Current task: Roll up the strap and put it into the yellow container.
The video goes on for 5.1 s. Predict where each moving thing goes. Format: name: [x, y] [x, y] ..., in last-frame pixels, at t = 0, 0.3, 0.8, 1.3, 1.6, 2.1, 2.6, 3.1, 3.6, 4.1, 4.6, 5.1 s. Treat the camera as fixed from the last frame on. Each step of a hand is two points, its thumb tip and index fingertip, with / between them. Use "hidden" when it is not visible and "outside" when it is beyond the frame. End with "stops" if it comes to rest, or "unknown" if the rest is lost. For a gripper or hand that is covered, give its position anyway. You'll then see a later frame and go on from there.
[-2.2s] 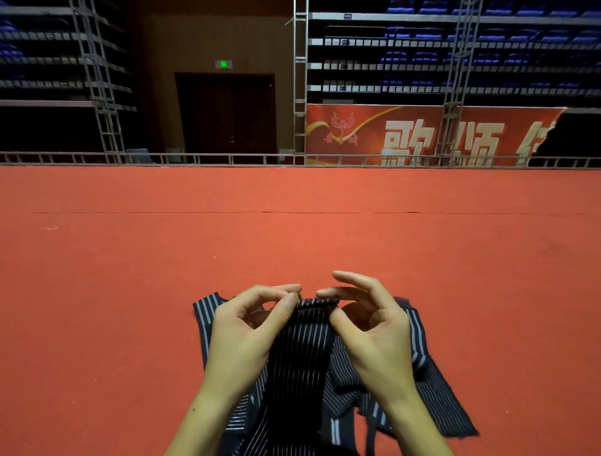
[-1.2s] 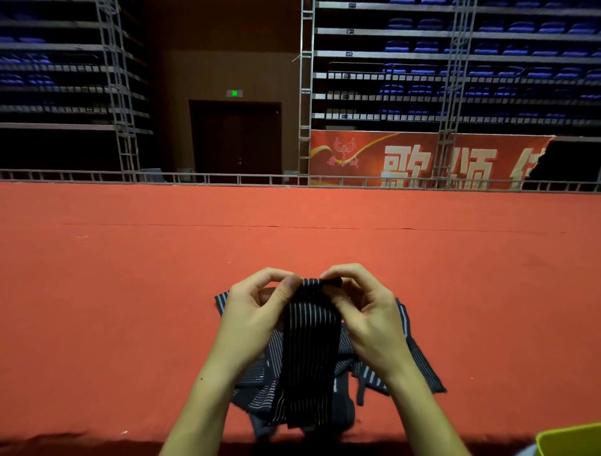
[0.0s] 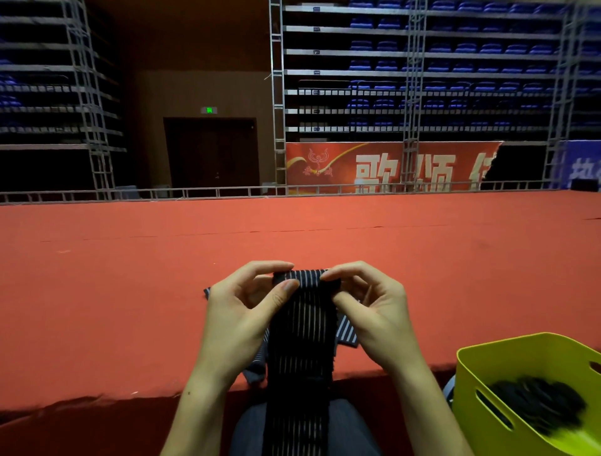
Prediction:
black strap with thin white stripes: [302, 334] [300, 346] [302, 345] [307, 341] [305, 340] [310, 332] [307, 333] [312, 333] [308, 331] [309, 322] [308, 316] [308, 306]
left hand: [291, 286]/[291, 271] [288, 300]/[289, 284] [294, 297]/[293, 279] [294, 295]/[296, 290] [296, 299]/[298, 283] [298, 300]/[295, 282] [294, 303]/[294, 278] [295, 299]/[295, 286] [290, 304]/[293, 283] [293, 299]/[288, 281] [293, 309]/[290, 286] [294, 299]/[289, 278]
right hand: [332, 294]/[326, 284] [327, 294]/[325, 281] [330, 308]/[328, 291] [330, 305]/[332, 288] [335, 316]/[336, 298] [332, 302]/[336, 280] [334, 308]/[336, 278] [328, 312]/[333, 286] [330, 309]/[329, 282] [330, 323]/[329, 294] [328, 304]/[326, 281] [330, 319]/[328, 292]

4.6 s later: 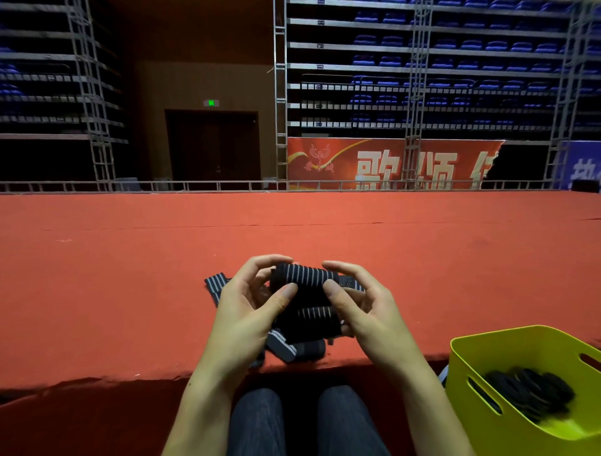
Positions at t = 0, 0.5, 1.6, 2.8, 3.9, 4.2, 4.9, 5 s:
black strap with thin white stripes: [306, 296] [307, 287] [324, 269] [318, 280] [551, 323] [577, 365] [566, 397] [564, 400]
left hand: [292, 289]/[290, 268] [294, 279]/[288, 261] [306, 295]/[292, 256] [313, 286]/[308, 260] [501, 321]/[494, 296] [511, 333]/[504, 307] [516, 346]/[508, 316] [513, 346]/[506, 316]
right hand: [326, 284]/[324, 264] [327, 300]/[326, 274] [340, 288]/[345, 265] [331, 300]/[335, 268] [559, 335]/[566, 315] [579, 372]/[582, 351] [572, 399]/[561, 375] [570, 400]/[561, 376]

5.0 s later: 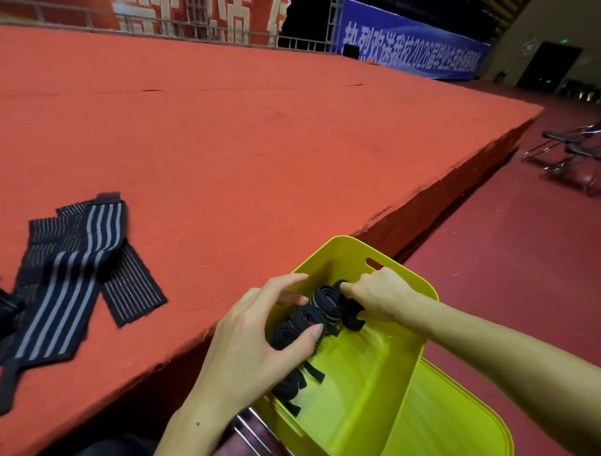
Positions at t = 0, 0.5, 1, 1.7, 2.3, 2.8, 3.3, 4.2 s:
left hand: [317, 331]/[307, 278] [303, 328]/[290, 275] [280, 333]/[269, 276] outside outside outside outside outside
right hand: [358, 309]/[351, 285] [357, 296]/[353, 274] [350, 304]/[361, 271] [23, 375]/[41, 304] outside outside outside outside

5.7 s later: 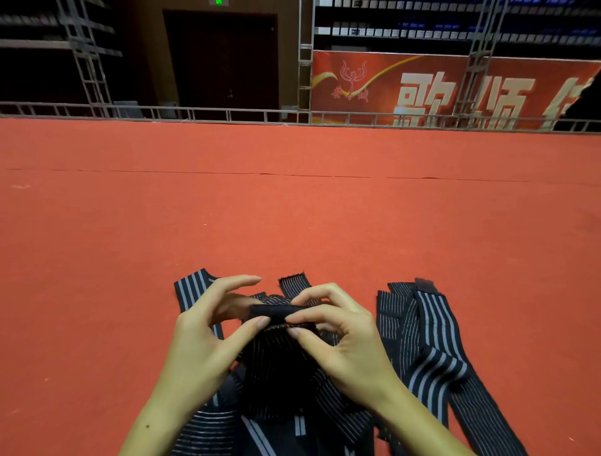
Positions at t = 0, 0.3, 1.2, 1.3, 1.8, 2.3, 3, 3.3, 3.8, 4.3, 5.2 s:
black strap with thin white stripes: [280, 348] [282, 349] [293, 346] [293, 345] [298, 353] [291, 338] [291, 337] [290, 334] [287, 363] [299, 355] [330, 455]
left hand: [265, 322]/[258, 282] [265, 324]/[260, 290] [259, 304]/[252, 264] [251, 298]/[244, 263] [261, 302]/[259, 271] [269, 313]/[258, 247] [264, 313]/[244, 241] [274, 337]/[267, 256] [258, 294]/[218, 233] [252, 286]/[231, 230] [273, 289]/[257, 178]
right hand: [296, 325]/[291, 316] [304, 326]/[299, 317] [318, 324]/[313, 316] [319, 326]/[314, 318] [325, 337]/[321, 329] [316, 353]/[313, 342] [318, 337]/[315, 333] [300, 311]/[299, 308] [306, 353]/[302, 350] [314, 330]/[310, 324] [327, 343]/[321, 337]

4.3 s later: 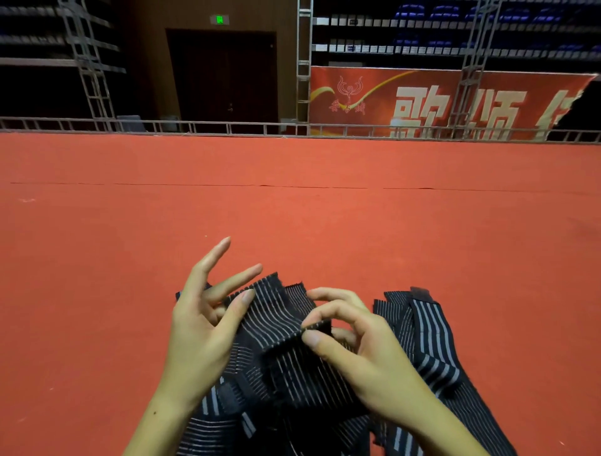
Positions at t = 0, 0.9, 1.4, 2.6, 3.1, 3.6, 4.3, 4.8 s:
black strap with thin white stripes: [293, 357] [312, 423] outside outside outside outside outside outside
left hand: [250, 294]/[230, 242] [266, 293]/[251, 199] [262, 323]/[203, 211] [273, 264]/[199, 124] [306, 309]/[264, 197] [290, 295]/[292, 261] [297, 327]/[307, 286] [294, 363]/[273, 257]
right hand: [307, 334]/[303, 329] [312, 340]/[306, 335] [357, 416]/[348, 395] [392, 264]/[384, 240] [420, 283]/[386, 271] [421, 306]/[462, 189] [398, 318]/[404, 297] [433, 343]/[414, 285]

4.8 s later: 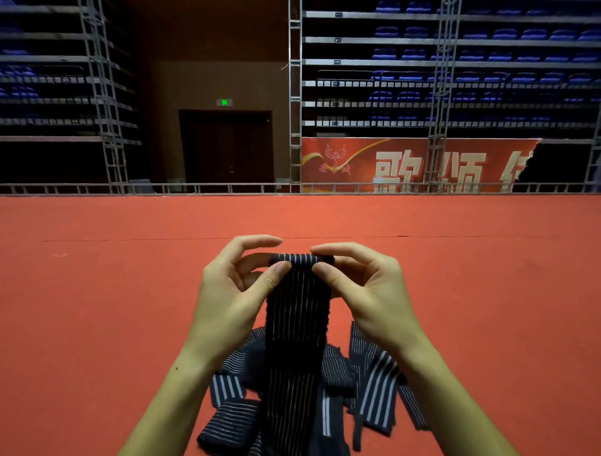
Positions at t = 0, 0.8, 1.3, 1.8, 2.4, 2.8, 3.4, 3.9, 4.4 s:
black strap with thin white stripes: [296, 338] [286, 335] [281, 344] [271, 357] [266, 345] [276, 339] [265, 331] [264, 328] [268, 325]
left hand: [284, 267]/[278, 246] [284, 279]/[285, 258] [278, 288]/[279, 277] [271, 306]/[267, 279] [274, 299]/[272, 282] [274, 294]/[272, 279] [266, 286]/[269, 273] [263, 290]/[264, 274] [265, 298]/[262, 278]
right hand: [320, 269]/[316, 255] [311, 283]/[308, 269] [309, 297]/[304, 283] [297, 303]/[295, 286] [297, 299]/[298, 279] [299, 298]/[298, 285] [297, 285]/[292, 270] [291, 301]/[287, 284] [290, 299]/[290, 279]

